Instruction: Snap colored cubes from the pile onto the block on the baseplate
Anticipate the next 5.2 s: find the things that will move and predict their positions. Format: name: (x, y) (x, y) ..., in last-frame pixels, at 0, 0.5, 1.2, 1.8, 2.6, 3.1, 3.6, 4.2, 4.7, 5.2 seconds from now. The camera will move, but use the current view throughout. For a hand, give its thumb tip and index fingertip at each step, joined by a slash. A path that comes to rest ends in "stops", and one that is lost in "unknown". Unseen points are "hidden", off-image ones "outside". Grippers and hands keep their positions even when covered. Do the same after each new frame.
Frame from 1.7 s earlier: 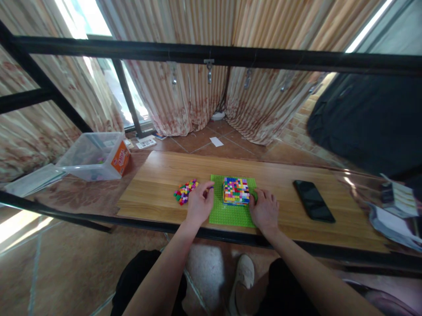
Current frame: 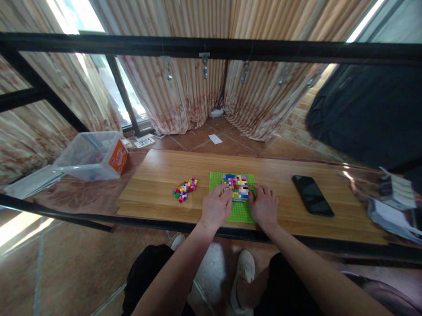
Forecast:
pile of small colored cubes: (185, 189) (185, 189) (185, 189) (188, 188) (200, 200) (187, 195) stops
small pink cube: hidden hidden hidden hidden hidden hidden (204, 182) (210, 181) (242, 184) (233, 191)
left hand: (229, 196)/(233, 193) (230, 199)/(233, 196) (179, 184)/(181, 174) (181, 191)/(181, 180) (195, 194)/(198, 182) (197, 190)/(204, 182) (202, 186)/(205, 179) (211, 185)/(209, 185) stops
right hand: (251, 192)/(253, 188) (251, 193)/(253, 188) (267, 187)/(266, 185) (202, 188)/(189, 179) (205, 192)/(198, 194) (203, 188)/(197, 187) (203, 180)/(202, 186) (212, 182)/(208, 185) (242, 183)/(242, 184) (235, 191)/(235, 192)

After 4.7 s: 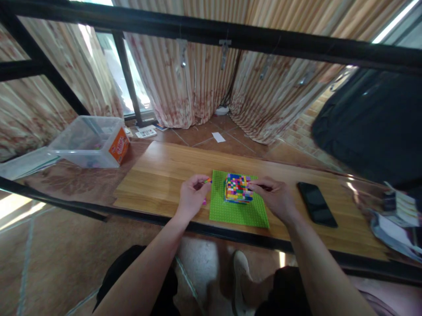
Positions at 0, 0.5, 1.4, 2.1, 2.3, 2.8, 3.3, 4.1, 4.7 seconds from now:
small orange cube: (209, 181) (211, 181) (217, 187) (222, 188) (224, 187) (240, 186) (239, 193) (239, 193) hidden
small pink cube: (248, 186) (237, 192) (236, 193) hidden hidden hidden hidden hidden hidden
left hand: (212, 184)/(210, 182) (213, 185)/(212, 183) (219, 189)/(218, 188) (224, 192)/(222, 191) (227, 191)/(225, 191) (224, 188)/(222, 190) (224, 191)/(224, 192) (226, 193)/(226, 193) (227, 196)/(227, 192)
right hand: (249, 186)/(248, 186) (239, 193)/(239, 194) (237, 192)/(237, 194) (231, 190)/(228, 187) (227, 189)/(223, 191) (242, 186)/(237, 189) (241, 194)/(239, 196) (239, 193)/(239, 197) (229, 191)/(226, 194)

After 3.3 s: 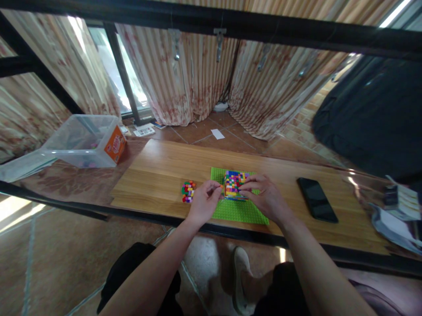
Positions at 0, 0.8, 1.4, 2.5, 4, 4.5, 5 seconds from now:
small yellow cube: hidden hidden (225, 188) (241, 191) (241, 190) hidden hidden
left hand: (223, 188)/(222, 190) (224, 190)/(224, 190) (226, 193)/(226, 190) (221, 190)/(225, 186) (221, 190)/(224, 186) (227, 192)/(230, 191) (231, 192)/(233, 184)
right hand: (240, 191)/(238, 193) (238, 190)/(238, 194) (227, 188)/(224, 191) (243, 191)/(241, 194) (243, 189)/(243, 195) (241, 189)/(238, 193) (244, 188)/(240, 191)

